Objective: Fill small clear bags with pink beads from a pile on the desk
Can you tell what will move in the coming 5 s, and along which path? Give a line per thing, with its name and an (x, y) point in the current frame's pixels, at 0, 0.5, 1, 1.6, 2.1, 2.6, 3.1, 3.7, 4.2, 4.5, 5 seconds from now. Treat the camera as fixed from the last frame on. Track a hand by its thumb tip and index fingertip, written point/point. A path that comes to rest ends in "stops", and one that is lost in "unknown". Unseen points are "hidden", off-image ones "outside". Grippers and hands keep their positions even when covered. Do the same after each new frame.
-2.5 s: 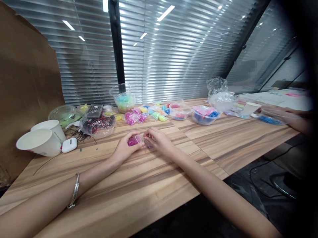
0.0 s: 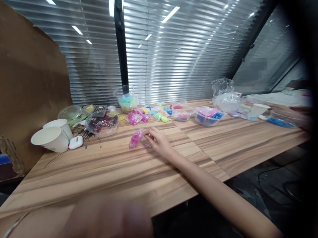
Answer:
right hand: (148, 136)/(144, 138) (148, 136)/(144, 136) (148, 139)/(143, 137) (148, 137)/(143, 136) (150, 136)/(141, 133) (147, 137)/(143, 135) (148, 137)/(142, 134) (148, 136)/(143, 135) (153, 134)/(143, 132) (144, 143)/(144, 143) (146, 146)/(142, 147)

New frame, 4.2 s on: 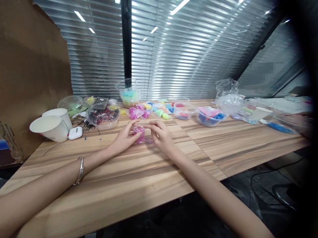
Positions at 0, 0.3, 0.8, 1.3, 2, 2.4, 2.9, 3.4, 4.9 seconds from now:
left hand: (141, 132)/(141, 120) (137, 127)/(136, 119) (140, 130)/(139, 121) (143, 134)/(142, 120) (143, 134)/(140, 119) (143, 135)/(143, 124) (143, 136)/(144, 125) (143, 133)/(145, 126) (142, 131)/(145, 129)
right hand: (154, 130)/(144, 127) (144, 139)/(143, 138) (146, 141)/(142, 143) (145, 140)/(143, 142) (144, 138)/(145, 140) (147, 136)/(148, 137) (150, 131)/(149, 131) (149, 131)/(147, 131) (146, 133)/(146, 134)

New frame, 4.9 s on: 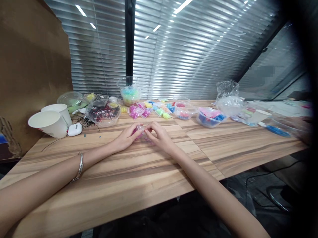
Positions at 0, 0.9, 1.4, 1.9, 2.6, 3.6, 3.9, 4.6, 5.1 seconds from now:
small clear bag of pink beads: (140, 131) (140, 134) (140, 134) (140, 133) (139, 134) (141, 130) (134, 124) (135, 130) (132, 129)
left hand: (143, 130)/(146, 128) (143, 130)/(146, 130) (143, 130)/(147, 128) (143, 130)/(147, 129) (143, 129)/(146, 128) (145, 136)/(147, 122) (138, 125)/(135, 113) (139, 129)/(136, 114) (137, 128)/(133, 114)
right hand: (147, 131)/(146, 132) (165, 115)/(165, 119) (149, 129)/(147, 131) (149, 130)/(147, 131) (163, 117)/(161, 119) (154, 125)/(148, 124) (153, 129)/(148, 125) (148, 133)/(146, 134) (146, 135)/(145, 137)

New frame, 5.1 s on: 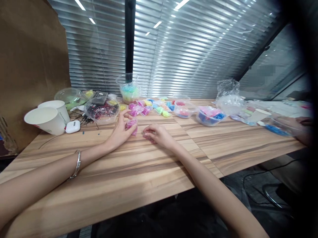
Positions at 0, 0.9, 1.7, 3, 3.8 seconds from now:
left hand: (137, 125)/(133, 111) (139, 128)/(133, 110) (139, 127)/(133, 110) (136, 122)/(137, 115) (133, 119)/(128, 108)

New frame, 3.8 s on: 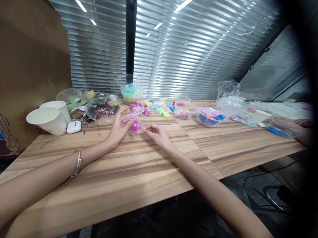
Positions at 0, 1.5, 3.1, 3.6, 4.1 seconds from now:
small clear bag of pink beads: (135, 124) (142, 116) hidden (138, 131) (136, 131)
left hand: (134, 120)/(128, 109) (137, 126)/(133, 112) unknown
right hand: (144, 130)/(145, 131) (148, 127)/(148, 128) (150, 125)/(150, 129) (147, 126)/(146, 124) (145, 132)/(142, 129)

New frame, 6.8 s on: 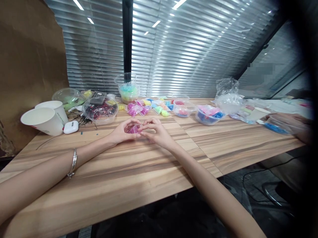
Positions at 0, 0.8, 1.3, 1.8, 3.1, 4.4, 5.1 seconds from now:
left hand: (141, 137)/(141, 125) (140, 139)/(142, 124) (139, 139)/(143, 126) (139, 131)/(141, 124) (140, 135)/(142, 126) (140, 130)/(140, 125) (140, 129)/(140, 124)

